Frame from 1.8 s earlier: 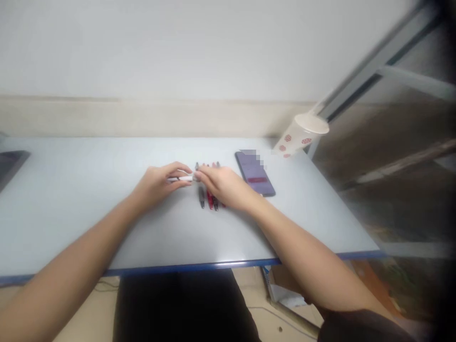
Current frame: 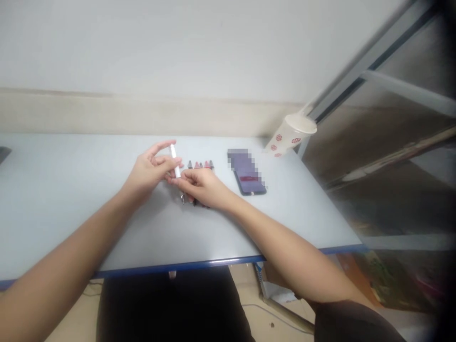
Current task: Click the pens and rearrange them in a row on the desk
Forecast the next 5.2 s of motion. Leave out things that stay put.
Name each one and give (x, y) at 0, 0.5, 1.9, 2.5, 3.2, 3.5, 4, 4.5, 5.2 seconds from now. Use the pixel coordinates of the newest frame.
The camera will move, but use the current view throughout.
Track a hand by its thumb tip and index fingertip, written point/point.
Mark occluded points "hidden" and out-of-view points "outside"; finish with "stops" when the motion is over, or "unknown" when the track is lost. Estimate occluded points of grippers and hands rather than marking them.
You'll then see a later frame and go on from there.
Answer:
white pen with grey grip: (177, 172) (169, 176) (168, 186) (169, 187) (170, 192) (168, 206) stops
clear pen with grey grip: (190, 166) (190, 166) (181, 188) (180, 188) (179, 189) (176, 192) (173, 202) stops
clear pen with red grip: (198, 166) (198, 166) (189, 188) (189, 188) (189, 188) (181, 190) (178, 196) stops
clear pen with black grip: (202, 167) (202, 167) (196, 190) (194, 188) (194, 189) (185, 191) (180, 199) stops
clear pen with red grip: (207, 165) (207, 165) (202, 192) (200, 190) (199, 192) (189, 194) (184, 197) stops
clear pen with dark grey grip: (212, 165) (212, 165) (206, 193) (209, 191) (205, 194) (193, 197) (189, 196) (191, 192) (191, 198)
left hand: (184, 159)/(177, 144) (176, 162)/(171, 151) (179, 163)/(173, 163) (179, 162)/(172, 166) (176, 163)/(177, 164) (171, 169)/(174, 160) (187, 179)/(185, 179) (186, 175)/(184, 174) (186, 180)/(190, 171)
right hand: (170, 182)/(188, 194) (208, 167)/(220, 177) (201, 184)/(207, 195) (208, 187)/(210, 194) (203, 184)/(208, 195) (191, 192)/(199, 202) (193, 181)/(192, 181) (185, 208)/(198, 215) (189, 193)/(194, 193)

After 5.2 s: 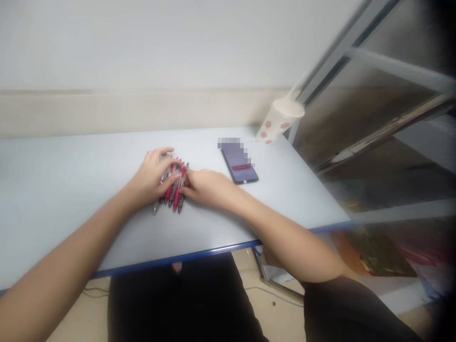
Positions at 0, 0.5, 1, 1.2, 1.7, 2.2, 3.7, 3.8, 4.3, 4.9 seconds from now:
clear pen with dark grey grip: (183, 192) (183, 190) (186, 182) (188, 162) (175, 151) (175, 159) (173, 167) (176, 167) (174, 161) (181, 145)
left hand: (178, 174)/(181, 166) (179, 169)/(180, 164) (181, 173)/(184, 169) (183, 174)/(184, 170) (174, 162)/(164, 141) (168, 161)/(167, 165) (167, 166)/(155, 180) (167, 166)/(155, 180) (165, 163)/(158, 174) (163, 159)/(164, 166)
right hand: (181, 188)/(187, 187) (182, 189)/(182, 175) (185, 192)/(183, 168) (195, 178)/(188, 164) (185, 165)/(181, 160) (175, 152)/(189, 170) (182, 168)/(185, 166) (181, 172)/(182, 167) (182, 157)/(191, 162) (200, 131)/(202, 125)

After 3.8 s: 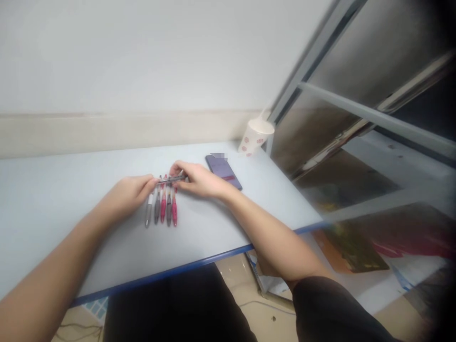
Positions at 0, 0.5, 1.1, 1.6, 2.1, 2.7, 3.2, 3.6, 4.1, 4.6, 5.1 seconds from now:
clear pen with dark grey grip: (165, 181) (164, 176) (170, 161) (172, 161) (172, 161) (172, 163) (166, 170) (165, 175) stops
left hand: (157, 181)/(146, 194) (155, 178)/(149, 189) (153, 174)/(154, 180) (155, 175)/(158, 179) (154, 175)/(157, 179) (153, 175)/(157, 180) (157, 177)/(161, 178) (158, 179)/(160, 178) stops
right hand: (171, 185)/(171, 181) (171, 172)/(180, 175) (187, 149)/(188, 143) (191, 147)/(193, 142) (190, 148)/(193, 145) (189, 150)/(191, 148) (177, 165)/(178, 162) (172, 163)/(184, 177) (171, 168)/(181, 181) (171, 175)/(175, 173) (169, 182)/(170, 179)

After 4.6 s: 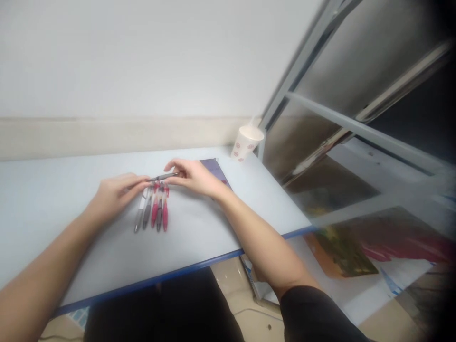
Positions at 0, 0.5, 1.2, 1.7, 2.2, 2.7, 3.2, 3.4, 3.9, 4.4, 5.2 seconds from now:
clear pen with dark grey grip: (157, 179) (156, 181) (155, 178) (159, 181) (155, 181) (156, 171) (135, 175) (131, 178) (146, 174) (177, 164) (186, 181)
left hand: (148, 185)/(152, 184) (148, 185)/(153, 186) (142, 183)/(146, 187) (149, 188)/(145, 189) (144, 184)/(134, 186) unknown
right hand: (162, 179)/(167, 178) (159, 186)/(161, 184) (166, 176)/(169, 182) (166, 178)/(172, 183) (163, 182)/(167, 185) (172, 166)/(167, 168) (145, 188)/(154, 186) (137, 192)/(150, 191) (140, 186)/(148, 180) (166, 174)/(168, 143) (184, 178)/(178, 161)

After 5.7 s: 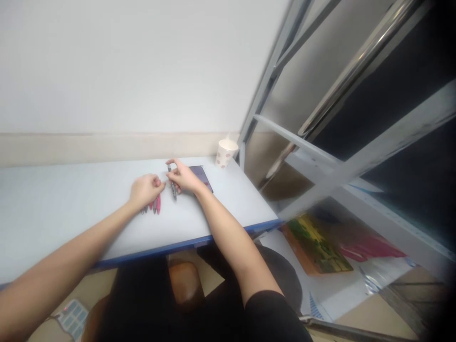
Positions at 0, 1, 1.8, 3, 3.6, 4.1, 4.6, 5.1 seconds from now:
clear pen with red grip: (159, 201) (159, 201) (159, 201) (158, 193) (154, 185) (153, 184) (154, 183) (156, 170)
clear pen with dark grey grip: (172, 183) (177, 190) (175, 189) (178, 192) (185, 188) (179, 191) stops
left hand: (164, 184)/(157, 189) (168, 180)/(159, 185) (164, 174)/(158, 183) (158, 174)/(157, 170) (145, 167)/(142, 164) stops
right hand: (168, 175)/(166, 166) (168, 174)/(166, 171) (170, 175)/(169, 169) (176, 178)/(173, 176) (183, 172)/(182, 173) (180, 176)/(180, 171) (183, 174)/(182, 171) (158, 167)/(173, 179)

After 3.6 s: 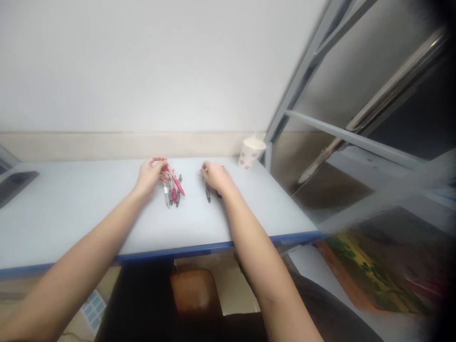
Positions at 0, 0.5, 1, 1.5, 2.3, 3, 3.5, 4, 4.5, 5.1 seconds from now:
clear pen with red grip: (176, 181) (175, 181) (175, 179) (180, 165) (174, 173) (180, 174) (189, 170) (189, 170) (180, 174) (182, 175)
left hand: (168, 163)/(164, 161) (169, 162)/(165, 161) (167, 162)/(163, 160) (170, 160)/(166, 160) (166, 170)/(163, 181) (172, 173)/(173, 177) (177, 184)/(177, 184) (174, 182)/(176, 184) (172, 173)/(172, 178) (171, 174)/(166, 174)
right hand: (204, 171)/(203, 173) (200, 175)/(200, 170) (203, 173)/(202, 171) (181, 163)/(194, 177) (182, 173)/(186, 174) (192, 170)/(197, 170) (205, 154)/(211, 149) (206, 153)/(212, 152) (190, 162)/(194, 166) (188, 165)/(194, 180)

